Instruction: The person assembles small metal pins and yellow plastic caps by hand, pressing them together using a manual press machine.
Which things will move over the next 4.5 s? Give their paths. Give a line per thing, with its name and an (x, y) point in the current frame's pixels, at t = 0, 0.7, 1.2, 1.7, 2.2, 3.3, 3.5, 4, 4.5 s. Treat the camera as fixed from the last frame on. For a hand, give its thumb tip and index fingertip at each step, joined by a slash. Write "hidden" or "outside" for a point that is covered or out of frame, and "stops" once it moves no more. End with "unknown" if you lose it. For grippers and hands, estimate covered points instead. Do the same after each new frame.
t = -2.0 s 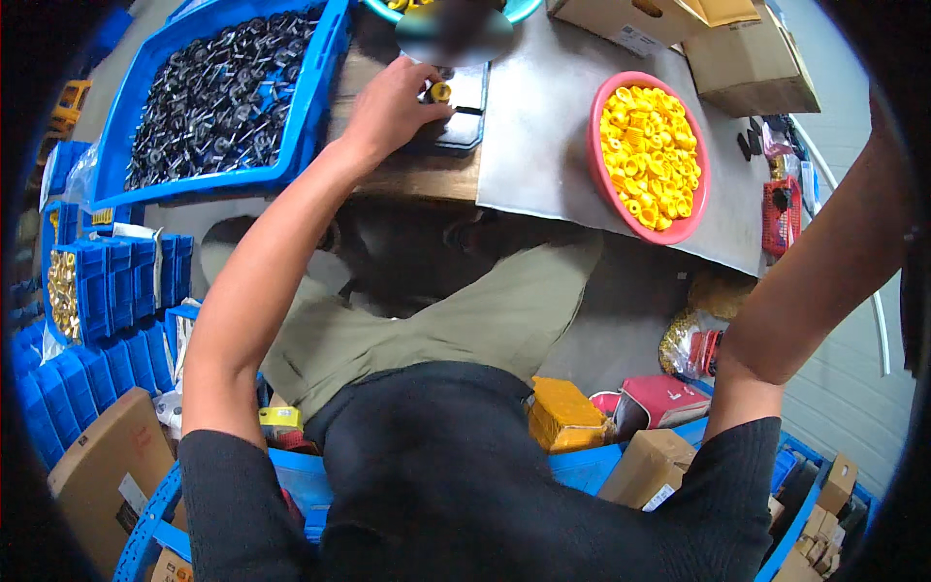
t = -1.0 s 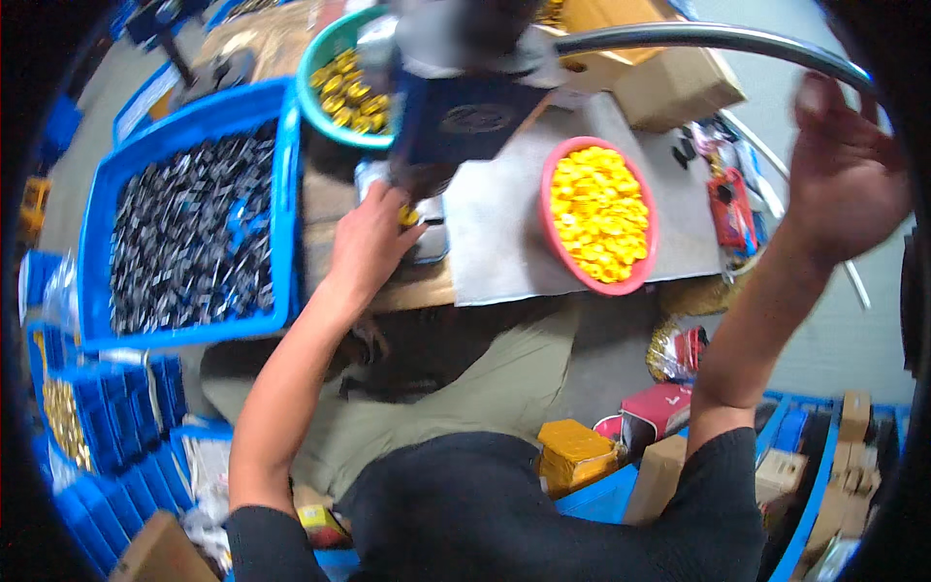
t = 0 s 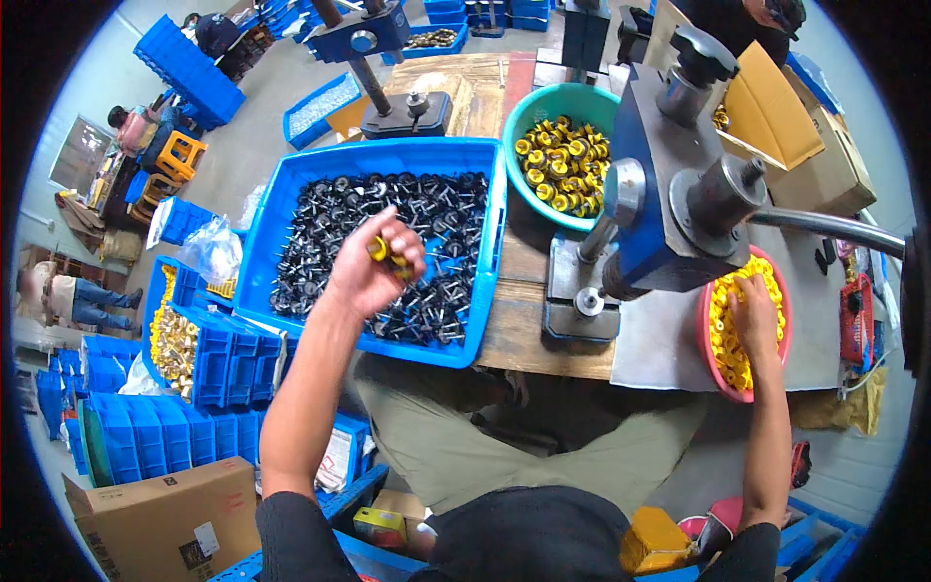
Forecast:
metal press lever with red knob: (836, 227) (836, 227) (836, 227) (836, 227) (836, 227) (776, 356) (715, 350) (844, 169) (850, 164)
black pin wheel with yellow caps: (388, 256) hidden hidden (538, 292) hidden hidden hidden hidden (542, 298)
black wheel with metal pin: hidden (365, 184) (366, 175) (568, 291) (577, 288) (582, 296) (588, 297) (578, 294) (566, 286)
yellow plastic cap: hidden hidden (669, 356) (583, 298) (588, 301) hidden hidden hidden (560, 285)
left hand: (393, 213)/(388, 240) (370, 190)/(363, 179) (370, 170)/(359, 171) (563, 284)/(559, 281) (580, 287)/(574, 281) (586, 312)/(574, 286) (592, 312)/(582, 285) (584, 308)/(574, 282) (572, 298)/(561, 275)
right hand: (735, 295)/(738, 282) (737, 324)/(743, 305) (664, 363)/(673, 344) (587, 312)/(594, 293) (615, 340)/(616, 331) (810, 508)/(837, 422) (717, 447)/(726, 405) unknown

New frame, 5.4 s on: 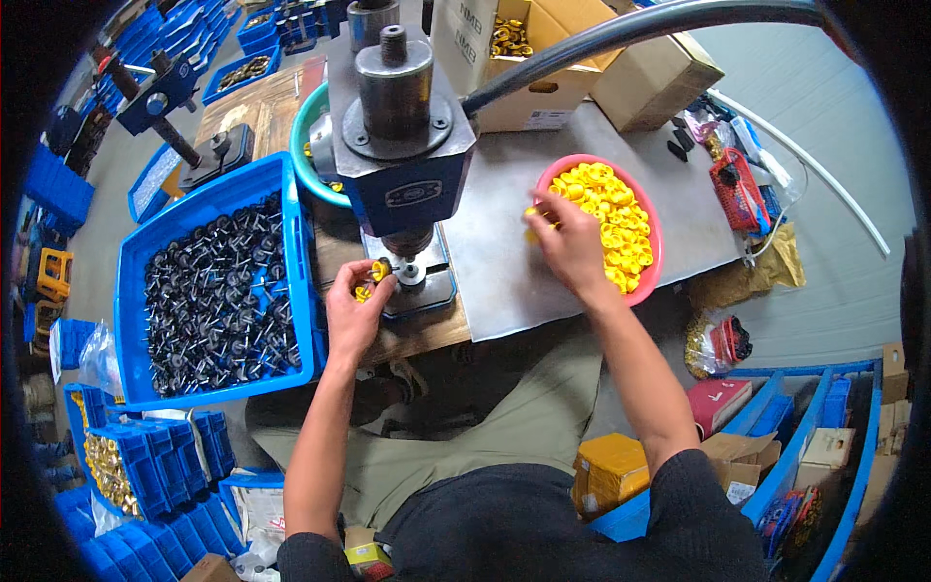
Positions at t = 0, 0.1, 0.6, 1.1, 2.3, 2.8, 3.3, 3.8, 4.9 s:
metal press lever with red knob: (647, 22) (647, 22) (647, 22) (647, 22) (606, 244) (574, 256) (661, 45) stops
black wheel with metal pin: (383, 269) (387, 265) (383, 268) (380, 265) (415, 269) (416, 269) (371, 218) hidden hidden
yellow plastic cap: (378, 271) (382, 267) (378, 271) (376, 266) (416, 264) (416, 264) (368, 214) hidden hidden
yellow plastic cap: (529, 215) (482, 291) (482, 291) (482, 291) (482, 291) (482, 291) (482, 291) hidden (497, 282)
yellow plastic cap: hidden (522, 211) (424, 268) (406, 268) hidden hidden hidden hidden hidden
left hand: (393, 279)/(376, 266) (397, 277)/(379, 264) (390, 280)/(376, 264) (389, 275)/(376, 258) (423, 281)/(397, 263) (423, 279)/(405, 258) (381, 219)/(370, 205) (379, 110)/(374, 95) (186, 244)/(182, 242)
right hand: (537, 214)/(539, 201) (525, 214)/(527, 200) (429, 264)/(428, 258) (411, 263)/(414, 257) (743, 415)/(707, 392) (668, 433)/(651, 366) (496, 260)/(507, 230) (502, 289)/(502, 280) (505, 288)/(502, 274)

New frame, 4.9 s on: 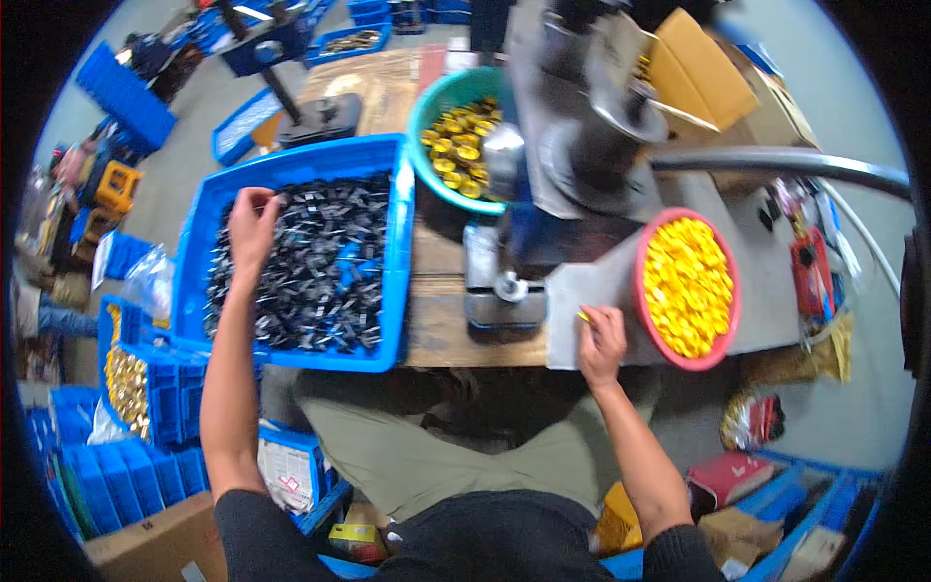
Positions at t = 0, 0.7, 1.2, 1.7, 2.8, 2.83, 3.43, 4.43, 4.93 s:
metal press lever with red knob: (793, 162) (793, 162) (793, 162) (723, 318) (796, 126) (796, 126) (796, 126) (796, 126) (719, 316)
yellow plastic cap: (585, 316) (512, 285) hidden hidden hidden hidden (480, 278) (508, 279) (517, 280)
black wheel with metal pin: (274, 199) (492, 270) (511, 281) (507, 283) (486, 273) (483, 273) (486, 278) (504, 285) (514, 286)
yellow plastic cap: hidden hidden hidden hidden (663, 245) (655, 240) (533, 281) hidden hidden
left hand: (275, 199)/(271, 197) (499, 271)/(496, 264) (517, 292)/(506, 269) (516, 297)/(501, 271) (499, 282)/(481, 263) (497, 283)/(478, 263) (497, 286)/(478, 267) (511, 295)/(502, 271) (525, 296)/(505, 272)
right hand: (586, 321)/(587, 308) (531, 301)/(523, 287) (748, 262)/(734, 211) (805, 472)/(830, 398) (665, 244)/(668, 239) (660, 245)/(663, 239) (542, 284)/(540, 272) (804, 236)/(775, 176) (771, 504)/(805, 411)

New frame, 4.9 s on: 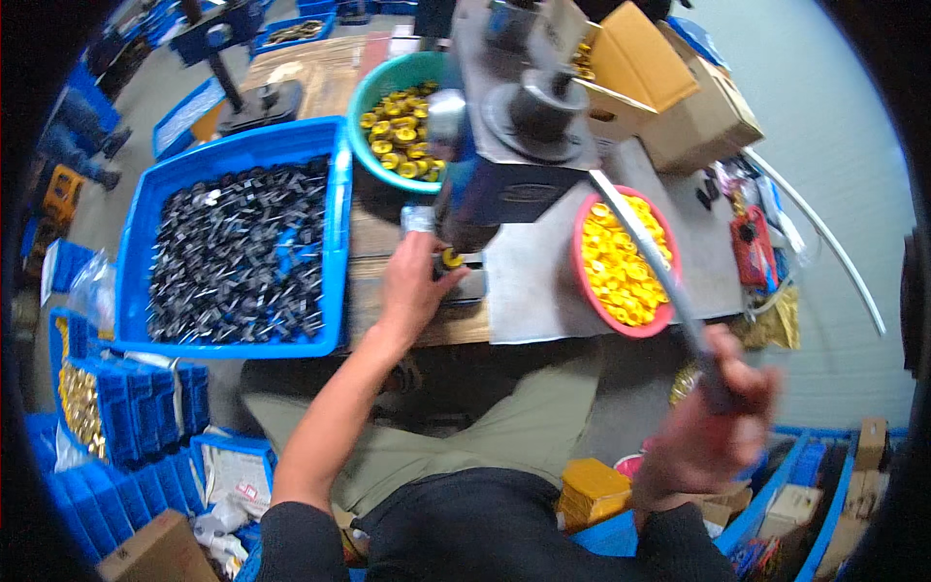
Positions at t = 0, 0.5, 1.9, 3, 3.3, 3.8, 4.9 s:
metal press lever with red knob: (662, 274) (622, 282) (741, 108) (741, 108) (741, 108) (725, 215) (738, 99)
black wheel with metal pin: hidden hidden (211, 201) (438, 255) (445, 260) (450, 259) (441, 252)
yellow plastic cap: hidden hidden (609, 231) (443, 268) hidden hidden hidden
left hand: (462, 273)/(440, 249) (450, 272)/(435, 247) (213, 218)/(212, 209) (430, 252)/(434, 248) (438, 264)/(436, 247) (451, 275)/(433, 249) (445, 266)/(432, 244)
right hand: (744, 448)/(762, 354) (680, 436)/(669, 406) (609, 228)/(612, 222) (466, 269)/(464, 263) (532, 239)/(526, 232) (871, 298)/(879, 218) (609, 186)/(611, 184)

